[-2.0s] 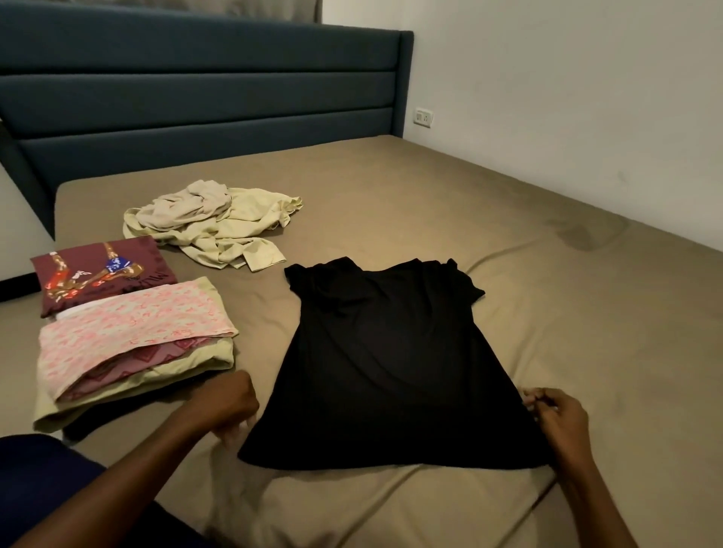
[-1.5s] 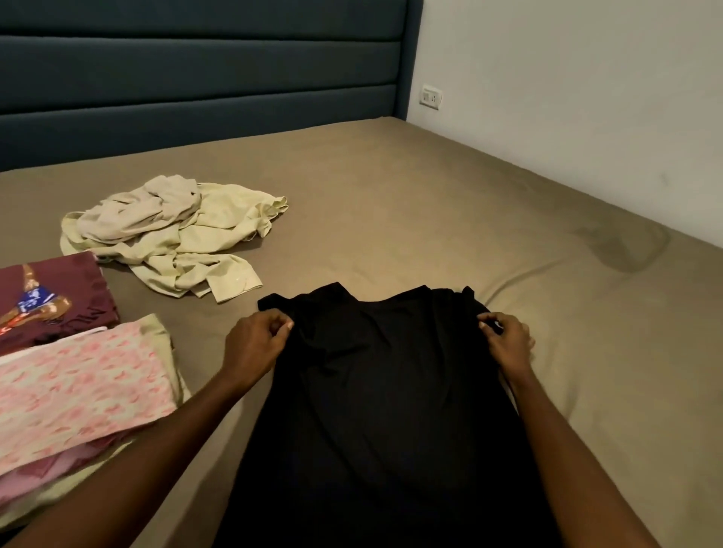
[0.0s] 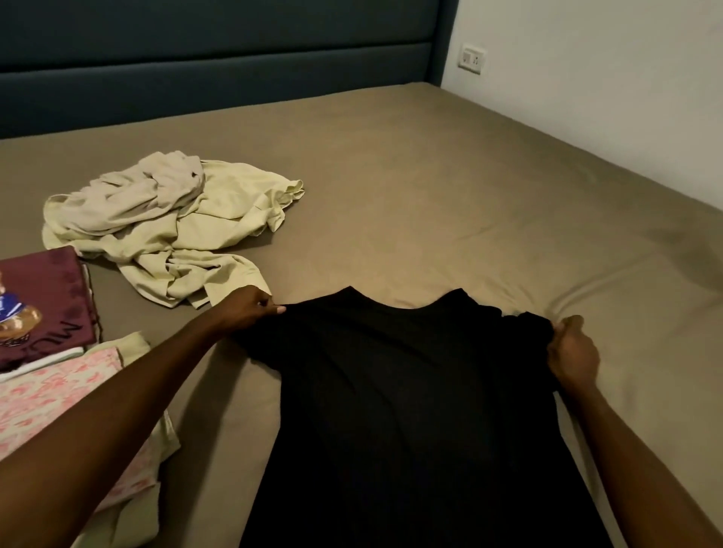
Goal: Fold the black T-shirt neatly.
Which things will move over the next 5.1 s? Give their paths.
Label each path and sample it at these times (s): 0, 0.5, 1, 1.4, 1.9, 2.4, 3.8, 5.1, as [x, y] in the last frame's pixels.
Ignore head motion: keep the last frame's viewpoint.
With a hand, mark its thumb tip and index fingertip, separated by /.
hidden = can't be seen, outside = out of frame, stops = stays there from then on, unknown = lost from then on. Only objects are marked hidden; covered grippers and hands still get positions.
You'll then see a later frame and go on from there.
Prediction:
black T-shirt with white lettering: [420, 441] [419, 448] [405, 443] [404, 432] [415, 460] [419, 495] outside [417, 456]
left hand: [284, 308]/[259, 321] [288, 308]/[254, 320] [357, 300]/[342, 297] [353, 286]/[345, 289] [285, 437]/[259, 454] [239, 463]/[224, 490] outside [242, 330]/[246, 326]
right hand: [560, 337]/[565, 338] [578, 319]/[580, 338] [462, 297]/[467, 297] [464, 302]/[468, 301] [569, 418]/[590, 434] [589, 444]/[595, 454] outside [321, 317]/[330, 299]

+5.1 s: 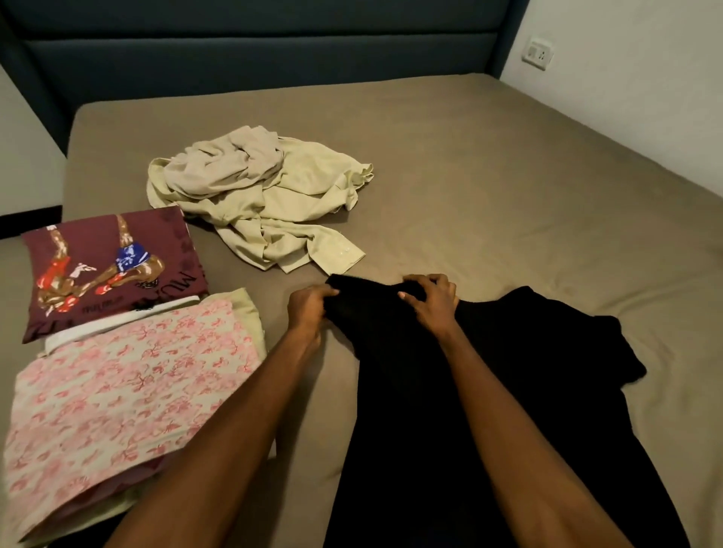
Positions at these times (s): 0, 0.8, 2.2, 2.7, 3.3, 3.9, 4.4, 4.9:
black T-shirt with white lettering: [491, 424] [498, 438] [508, 497] [510, 520] [517, 520] [519, 518] [519, 518] [486, 463]
left hand: [336, 297]/[337, 294] [317, 300]/[304, 302] [360, 459]/[347, 462] outside outside [450, 520]/[417, 440] outside/[422, 521] [405, 406]/[372, 352]
right hand: [401, 293]/[408, 279] [379, 377]/[402, 340] [361, 378]/[369, 343] [339, 419]/[330, 387] [304, 405]/[319, 355] outside/[665, 532] [643, 515]/[677, 486] [589, 359]/[599, 340]

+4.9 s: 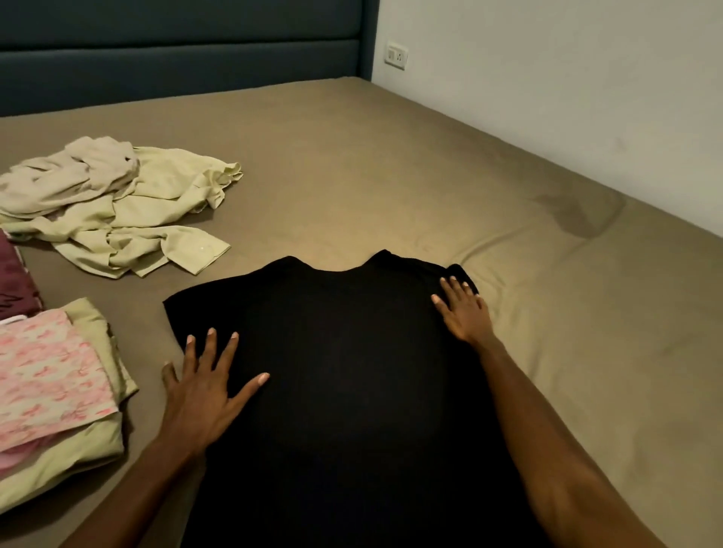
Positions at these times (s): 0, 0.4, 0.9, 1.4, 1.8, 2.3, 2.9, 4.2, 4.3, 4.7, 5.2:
black T-shirt with white lettering: [352, 407] [349, 395] [368, 403] [365, 418] [397, 416] [401, 411] [404, 424] [412, 391] [412, 391] [395, 394] [404, 405]
left hand: [259, 371]/[231, 331] [248, 369]/[214, 334] [214, 449]/[196, 443] [229, 523]/outside [381, 540]/[366, 493] outside/[405, 509] outside [357, 412]/[327, 365] [365, 422]/[325, 364] [340, 398]/[326, 362] [317, 418]/[327, 374]
right hand: [436, 298]/[446, 281] [421, 279]/[441, 271] [172, 360]/[200, 311] [243, 288]/[237, 283] [345, 288]/[349, 290] [372, 287]/[382, 282] [404, 377]/[411, 366] [309, 325]/[322, 295] [305, 311]/[317, 283] [320, 256]/[323, 249] [381, 309]/[391, 316]

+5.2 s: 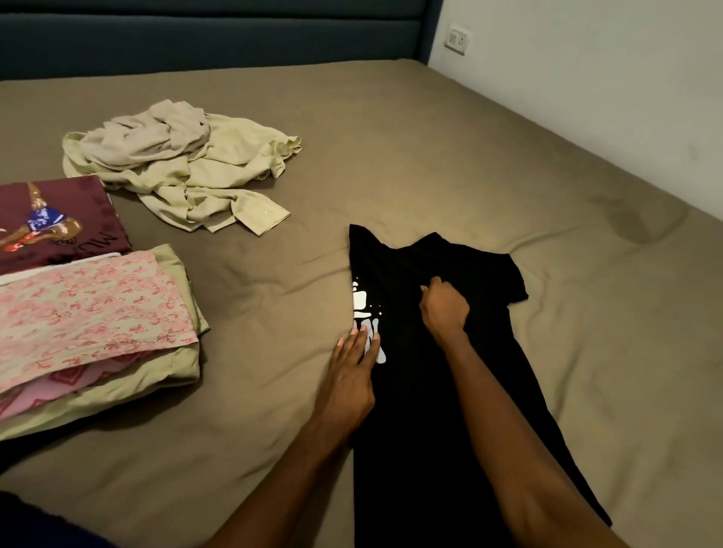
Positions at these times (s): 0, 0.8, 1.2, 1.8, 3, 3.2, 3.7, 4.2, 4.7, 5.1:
black T-shirt with white lettering: [441, 379] [444, 390] [447, 390] [448, 394] [419, 387] [414, 384] [420, 396] [415, 383] [413, 374] [415, 371]
left hand: [363, 376]/[373, 339] [425, 542]/[382, 439] outside/[425, 516] [496, 429]/[500, 458] [430, 484]/[428, 490] [431, 487]/[427, 492] [434, 507]/[419, 490] [402, 313]/[381, 309] [394, 270]/[378, 264] [414, 268]/[407, 234]
right hand: [427, 287]/[436, 295] [397, 469]/[413, 417] [546, 485]/[554, 460] [554, 398]/[541, 386] [419, 298]/[431, 278] [434, 372]/[443, 336] outside/[490, 513] [457, 310]/[458, 317] [447, 309]/[459, 314] [445, 309]/[460, 313]

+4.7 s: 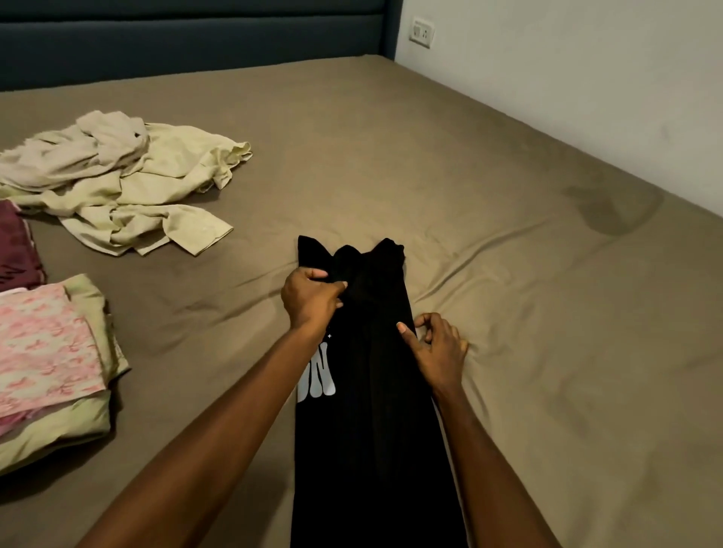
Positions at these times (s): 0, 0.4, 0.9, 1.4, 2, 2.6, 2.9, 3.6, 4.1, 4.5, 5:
black T-shirt with white lettering: [367, 401] [367, 399] [368, 399] [362, 431] [350, 331] [336, 390] [314, 460] [298, 516] [298, 516] [302, 513] [321, 401]
left hand: [343, 286]/[324, 281] [361, 284]/[351, 246] [337, 362]/[322, 314] outside/[336, 529] [317, 332]/[310, 348] [277, 441]/[271, 442] outside/[231, 528] [268, 522]/[277, 447] [224, 533]/[250, 464] outside/[262, 505] [281, 366]/[286, 378]
right hand: [401, 326]/[418, 329] [399, 326]/[418, 328] [419, 321]/[418, 330] [446, 528]/[431, 489] [404, 346]/[406, 356] [412, 463]/[407, 459] outside [360, 521]/[366, 459] [407, 503]/[401, 452] outside/[378, 515] [400, 370]/[389, 388]

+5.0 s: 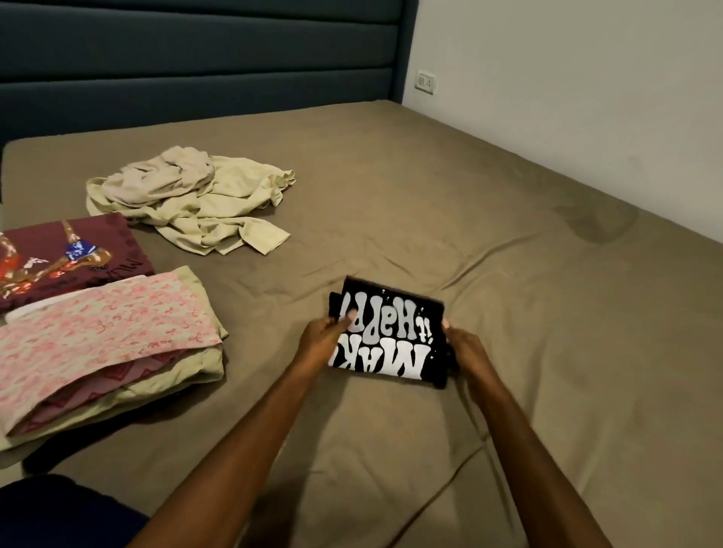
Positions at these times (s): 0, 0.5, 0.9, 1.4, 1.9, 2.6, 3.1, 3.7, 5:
black T-shirt with white lettering: [390, 333] [368, 357] [363, 382] [357, 398] [354, 401] [357, 393] [353, 415] [349, 415] [343, 393]
left hand: [356, 315]/[356, 329] [324, 369]/[330, 370] [325, 378]/[325, 396] [344, 382]/[327, 341] [342, 468]/[334, 380] [304, 317]/[293, 358] [301, 385]/[291, 410] [306, 383]/[293, 384] [304, 383]/[296, 367]
right hand: [440, 320]/[432, 336] [428, 358]/[417, 350] [428, 379]/[425, 372] [392, 376]/[404, 346] [385, 455]/[401, 380] [405, 341]/[401, 346] [408, 387]/[425, 390] [399, 384]/[416, 366] [363, 355]/[361, 360]

